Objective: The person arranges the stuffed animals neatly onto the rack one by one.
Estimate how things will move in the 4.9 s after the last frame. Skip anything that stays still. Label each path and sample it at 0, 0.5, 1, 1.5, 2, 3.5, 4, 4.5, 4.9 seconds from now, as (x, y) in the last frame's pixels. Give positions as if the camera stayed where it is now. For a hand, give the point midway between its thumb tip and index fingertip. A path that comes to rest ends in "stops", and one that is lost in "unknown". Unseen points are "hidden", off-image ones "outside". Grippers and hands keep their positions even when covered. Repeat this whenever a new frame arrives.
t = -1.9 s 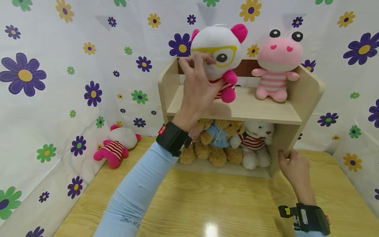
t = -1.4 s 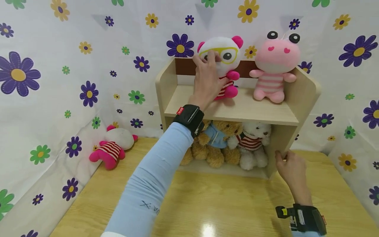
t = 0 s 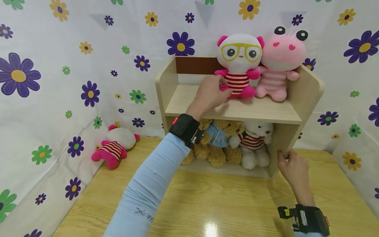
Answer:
white and pink panda plush with yellow glasses: (116, 145) (116, 145) (116, 145) (116, 145) (116, 145) (120, 146) (130, 145) (151, 151) (152, 151)
left hand: (221, 90) (233, 97) (236, 99) (215, 149) (138, 150) (120, 153) (131, 154) (137, 147) (144, 141)

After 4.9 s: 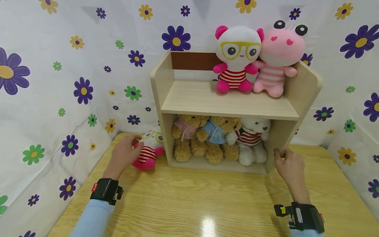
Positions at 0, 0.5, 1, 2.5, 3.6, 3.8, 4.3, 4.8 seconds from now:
white and pink panda plush with yellow glasses: (149, 149) (150, 148) (148, 149) (146, 147) (121, 117) (125, 115) (154, 90) (182, 79)
left hand: (140, 139) (149, 139) (146, 150) (136, 145) (119, 126) (125, 122) (150, 99) (171, 90)
right hand: (266, 152) (265, 153) (265, 152) (272, 134) stops

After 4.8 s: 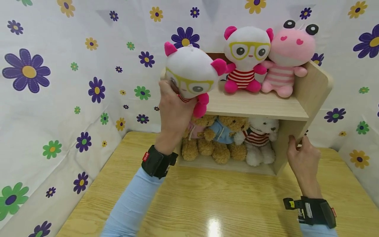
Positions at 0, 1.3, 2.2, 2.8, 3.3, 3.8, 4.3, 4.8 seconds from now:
white and pink panda plush with yellow glasses: (191, 79) (200, 63) stops
left hand: (181, 89) (191, 72) (206, 97) (206, 96) (206, 95) (206, 96) (206, 98) (211, 119)

